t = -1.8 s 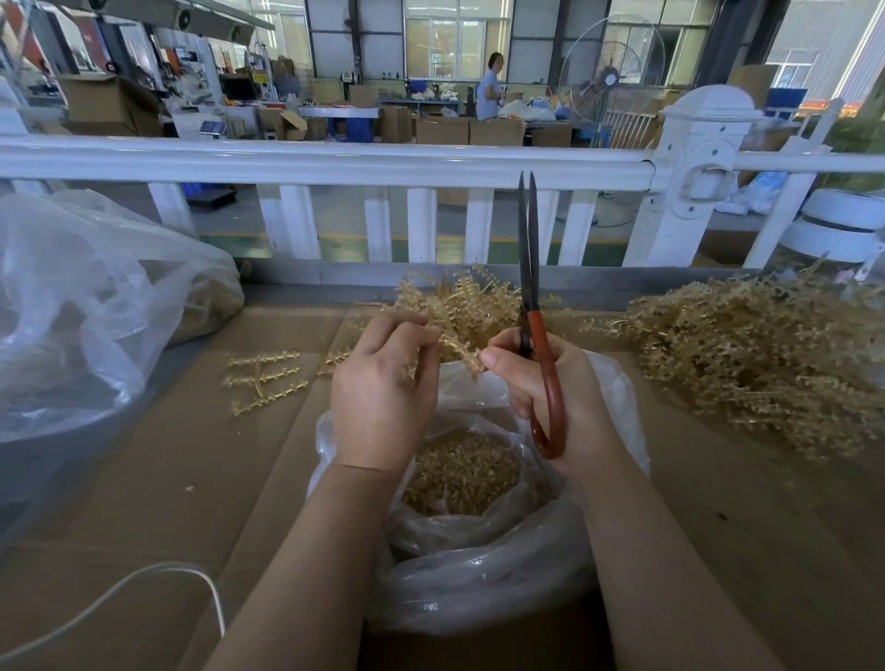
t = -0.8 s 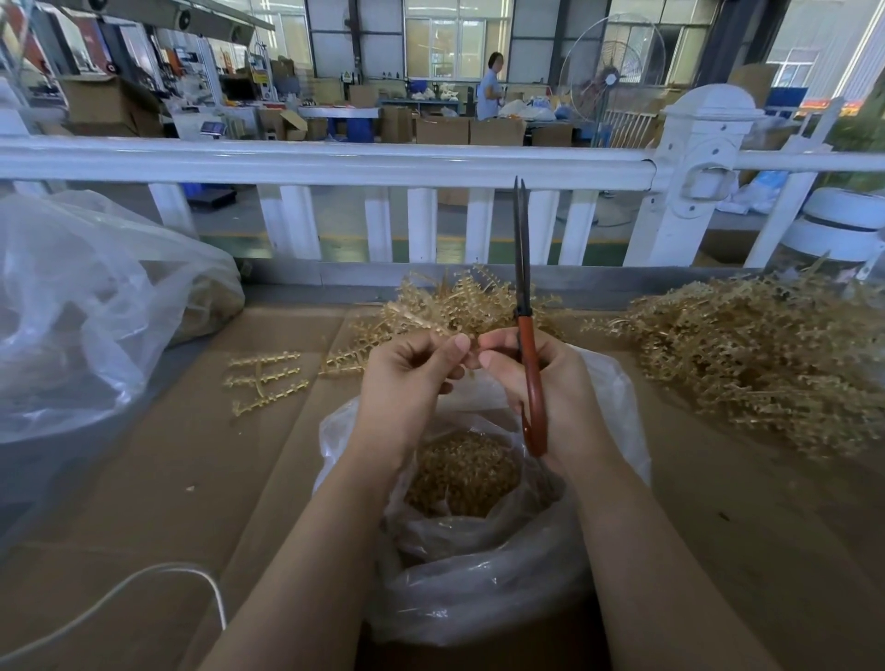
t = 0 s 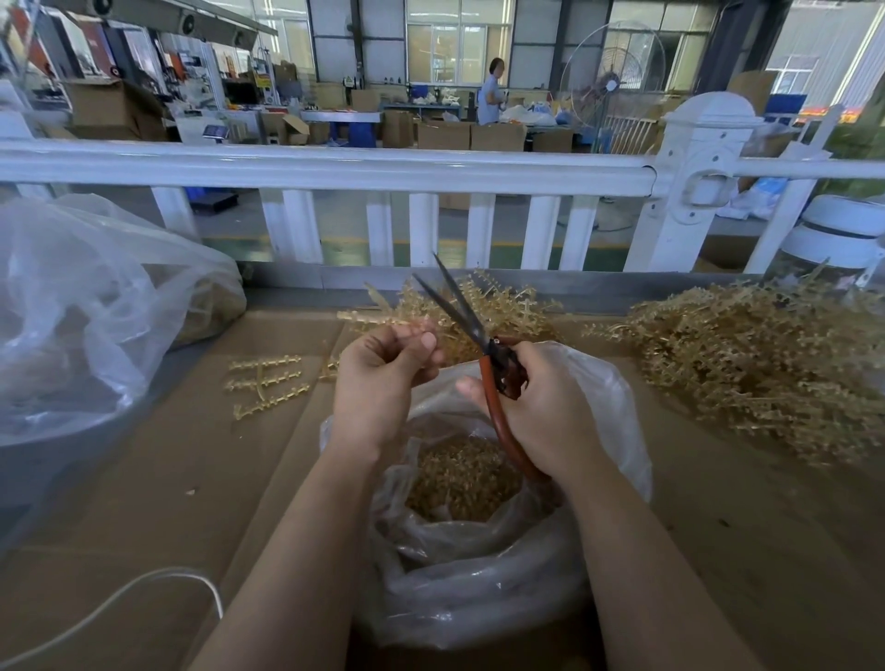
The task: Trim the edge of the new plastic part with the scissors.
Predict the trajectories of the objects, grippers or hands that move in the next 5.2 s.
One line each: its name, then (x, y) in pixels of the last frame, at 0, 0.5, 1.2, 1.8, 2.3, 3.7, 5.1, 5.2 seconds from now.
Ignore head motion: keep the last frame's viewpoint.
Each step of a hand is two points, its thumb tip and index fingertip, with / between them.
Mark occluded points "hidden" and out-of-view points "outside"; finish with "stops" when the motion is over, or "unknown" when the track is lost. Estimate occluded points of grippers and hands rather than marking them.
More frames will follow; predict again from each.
red-handled scissors: (495, 357) (483, 367) (482, 369) (484, 369) (483, 369) (498, 350) (485, 367) (485, 367)
gold plastic sprig: (391, 321) (381, 319) (381, 321) (389, 318) (390, 318) (449, 340) (409, 313) (409, 313)
left hand: (428, 340)/(437, 337) (417, 343)/(430, 346) (416, 345)/(421, 349) (416, 346)/(424, 356) (419, 345)/(423, 356) (453, 354)/(456, 368) (419, 334)/(432, 338) (420, 335)/(432, 341)

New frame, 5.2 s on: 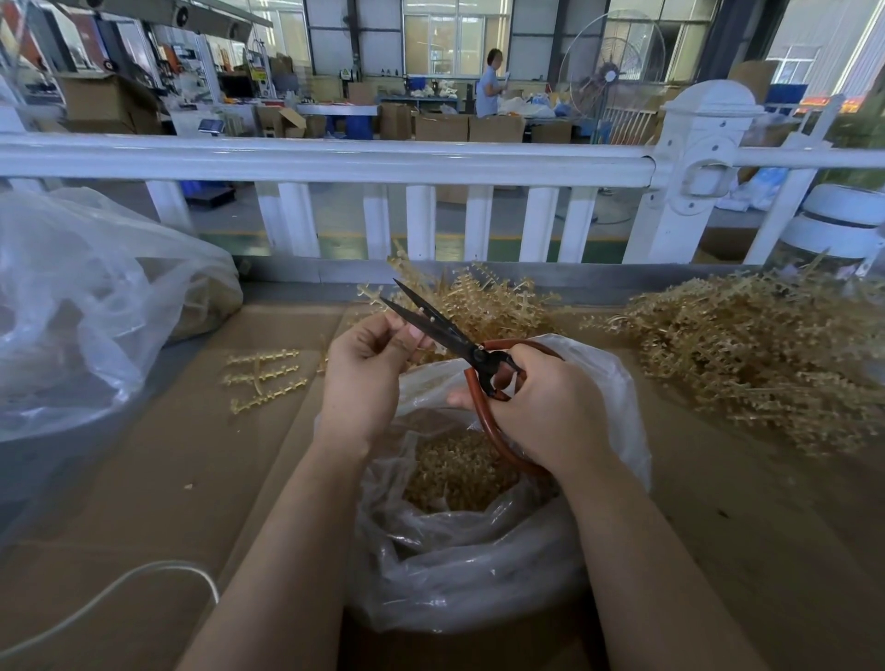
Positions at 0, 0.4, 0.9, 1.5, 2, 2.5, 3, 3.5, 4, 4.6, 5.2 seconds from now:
red-handled scissors: (481, 360) (483, 359) (482, 359) (486, 350) (496, 342) (489, 346) (484, 358) stops
gold plastic sprig: (404, 306) (407, 306) (408, 306) (418, 315) (458, 335) (439, 335) (423, 333) (425, 335) (425, 334) (424, 328) (417, 325)
left hand: (415, 328)/(427, 334) (419, 334)/(424, 346) (422, 333)/(428, 347) (431, 335)/(434, 346) (455, 349)/(455, 356) (438, 340)/(442, 346) (425, 332)/(430, 344) (427, 337)/(438, 341) (424, 336)/(427, 339) (430, 337)/(437, 341) (406, 326)/(413, 326)
right hand: (446, 388)/(483, 373) (449, 386)/(485, 368) (448, 384)/(486, 374) (452, 373)/(482, 385) (471, 364)/(479, 366) (454, 368)/(473, 367) (448, 388)/(488, 375) (445, 389)/(489, 378) (455, 380)/(489, 380) (447, 385)/(485, 374) (449, 389)/(482, 379)

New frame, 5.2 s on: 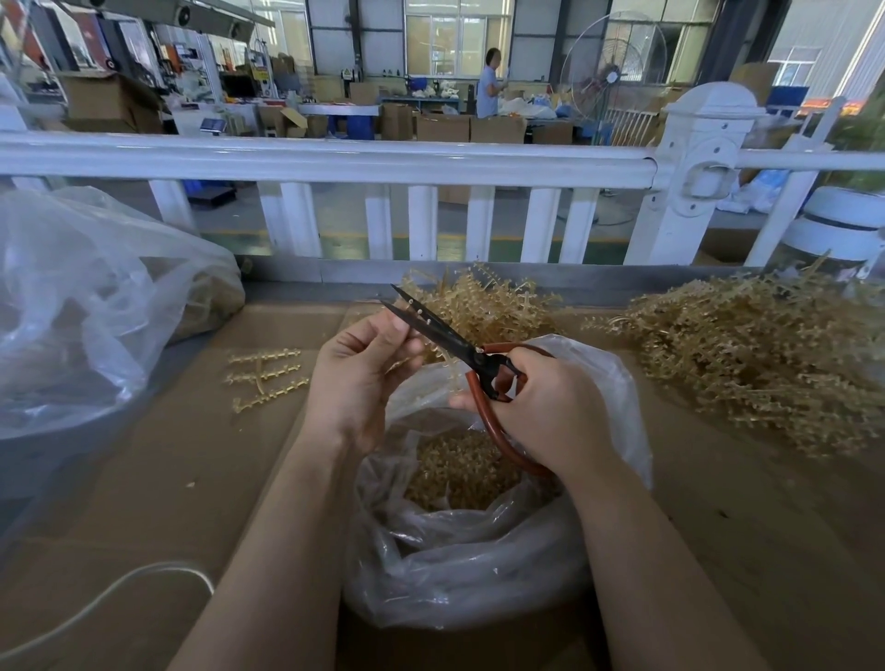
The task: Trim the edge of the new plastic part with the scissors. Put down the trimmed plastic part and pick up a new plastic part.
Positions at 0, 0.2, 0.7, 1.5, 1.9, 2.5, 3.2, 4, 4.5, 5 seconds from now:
red-handled scissors: (483, 364) (484, 364) (486, 362) (486, 361) (486, 360) (501, 346) (508, 344) (502, 348) stops
gold plastic sprig: (419, 325) (420, 325) (419, 327) (420, 325) (421, 327) (431, 339) (276, 360) (258, 382) stops
left hand: (408, 326)/(415, 326) (409, 325)/(415, 323) (417, 334)/(426, 336) (423, 336)/(433, 334) (425, 335)/(435, 333) (402, 324)/(407, 318) (263, 371)/(270, 363) (417, 379)/(396, 339) (422, 372)/(401, 339) (435, 371)/(434, 359)
right hand: (451, 388)/(483, 379) (448, 392)/(481, 377) (474, 374)/(497, 384) (475, 375)/(499, 387) (473, 375)/(503, 395) (493, 363)/(514, 388) (494, 356)/(510, 372) (489, 360)/(504, 370) stops

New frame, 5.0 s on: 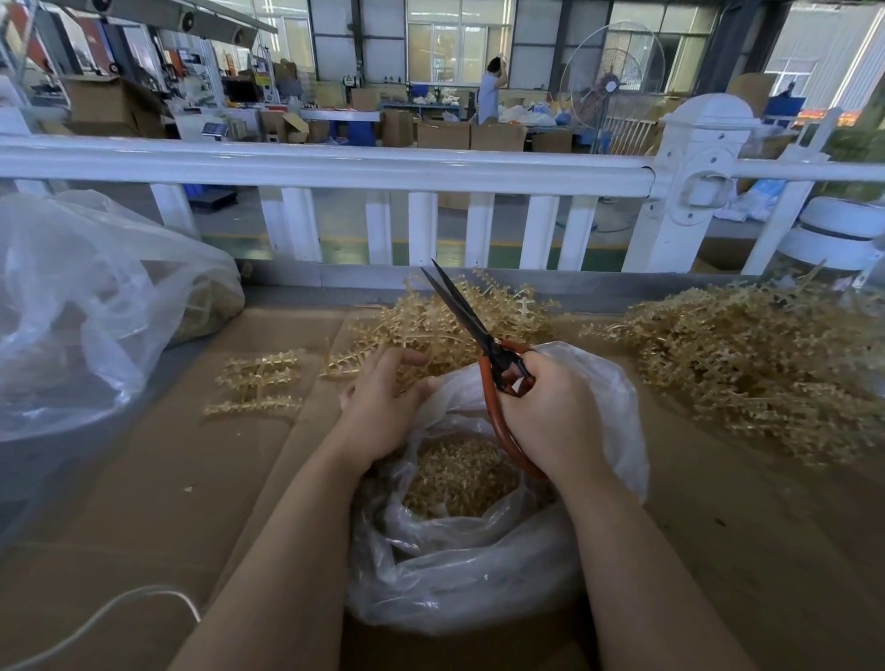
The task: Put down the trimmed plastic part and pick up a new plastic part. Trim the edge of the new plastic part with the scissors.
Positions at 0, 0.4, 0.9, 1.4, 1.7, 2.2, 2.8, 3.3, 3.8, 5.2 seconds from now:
red-handled scissors: (496, 356) (503, 351) (535, 334) (555, 327) (501, 356) (576, 313) (547, 320) (562, 315) (548, 321) (546, 322)
gold plastic sprig: (401, 362) (398, 349) (477, 373) (486, 372) (470, 434) (481, 345) (462, 344) (421, 332) (429, 326) (463, 333)
left hand: (434, 376)/(433, 364) (404, 347)/(377, 317) (509, 400)/(499, 400) (418, 317)/(468, 377) (464, 371)/(471, 387) (379, 301)/(429, 321) (474, 367)/(473, 358) (449, 345)/(433, 326) (449, 342)/(435, 330) (389, 292)/(476, 347)
right hand: (484, 369)/(499, 376) (489, 363)/(498, 381) (494, 361)/(491, 361) (513, 374)/(506, 358) (482, 414)/(466, 409) (523, 349)/(514, 337) (490, 360)/(487, 339) (533, 328)/(509, 346) (499, 351)/(495, 352) (498, 351)/(503, 352)

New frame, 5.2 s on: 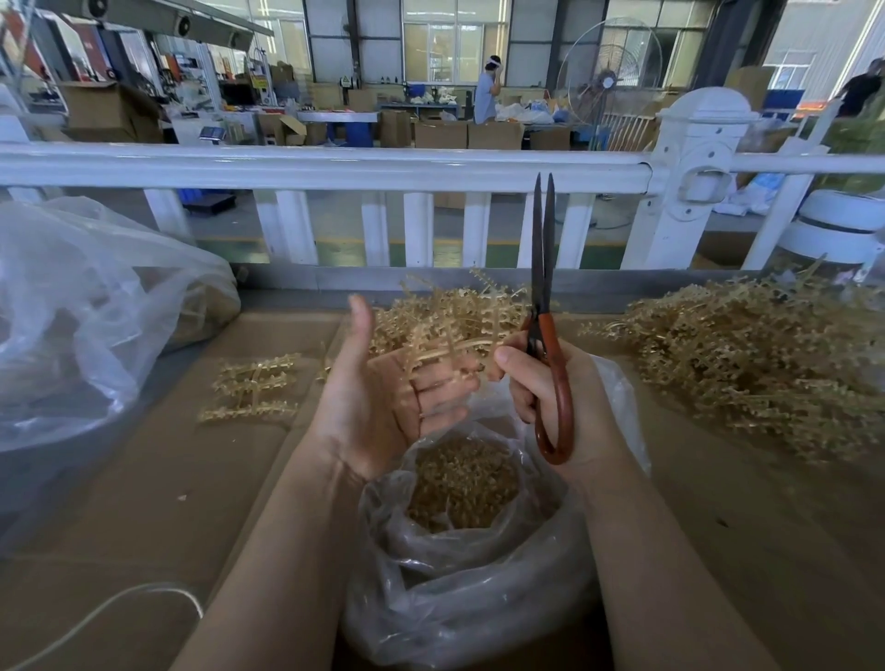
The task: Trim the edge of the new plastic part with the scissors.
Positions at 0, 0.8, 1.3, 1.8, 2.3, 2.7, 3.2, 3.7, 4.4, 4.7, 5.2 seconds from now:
red-handled scissors: (541, 324) (518, 333) (508, 337) (480, 371) (478, 369) (477, 369) (478, 365) (476, 366) (502, 341) (513, 333) (511, 335)
gold plastic sprig: (456, 336) (444, 356) (398, 332) (360, 317) (361, 315) (364, 315) (373, 316) (374, 314) (433, 343) (447, 333) (446, 362)
left hand: (379, 296)/(470, 350) (492, 400)/(487, 391) (438, 354)/(447, 345) (414, 340)/(411, 334) (419, 342)/(413, 337) (418, 342)/(410, 345) (427, 343)/(414, 348) (425, 343)/(411, 352) (474, 382)/(461, 381) (440, 340)/(421, 308) (455, 371)/(442, 359)
right hand: (493, 353)/(497, 355) (479, 374)/(486, 382) (467, 359)/(484, 370) (441, 407)/(479, 391) (442, 402)/(480, 388) (441, 403)/(478, 391) (442, 395)/(482, 380) (438, 400)/(480, 387) (470, 363)/(471, 368) (480, 363)/(483, 369) (482, 363)/(483, 369)

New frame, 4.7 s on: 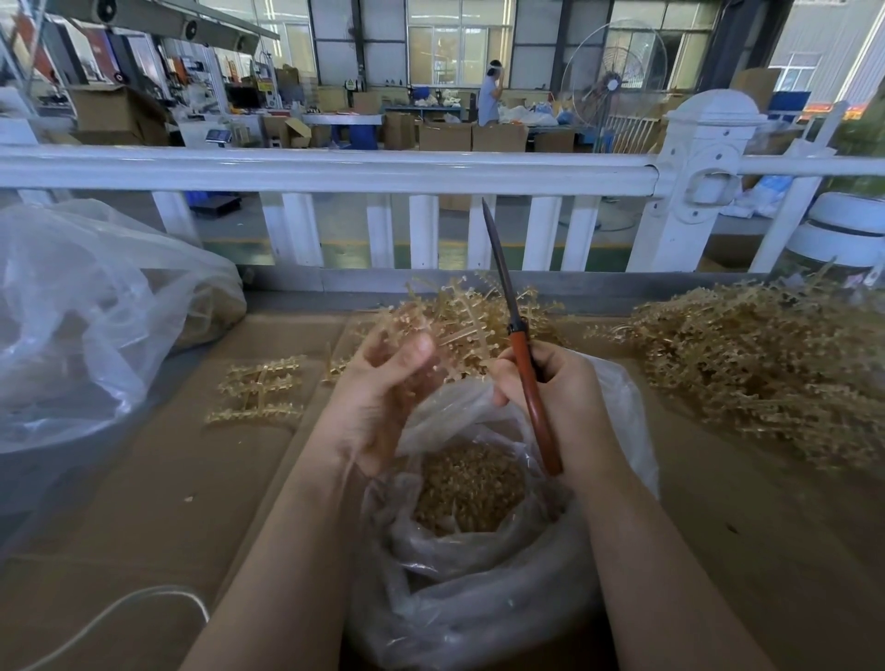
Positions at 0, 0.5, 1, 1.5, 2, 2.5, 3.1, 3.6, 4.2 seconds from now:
red-handled scissors: (520, 336) (517, 338) (505, 349) (486, 374) stops
gold plastic sprig: (454, 336) (453, 365) (432, 378) (413, 372) (412, 374) (412, 379) stops
left hand: (448, 343)/(427, 311) (461, 374)/(448, 362) (445, 354)/(455, 363) (415, 346)/(431, 345) (417, 346)/(427, 353) (425, 359)/(436, 356) (430, 362)/(435, 359) (417, 346)/(426, 349) (428, 361)/(436, 359)
right hand: (486, 366)/(489, 372) (489, 366)/(490, 372) (466, 367)/(489, 380) (451, 404)/(482, 382) (452, 402)/(483, 390) (451, 405)/(483, 388) (450, 410)/(476, 384) (450, 409)/(476, 385) (453, 406)/(487, 387)

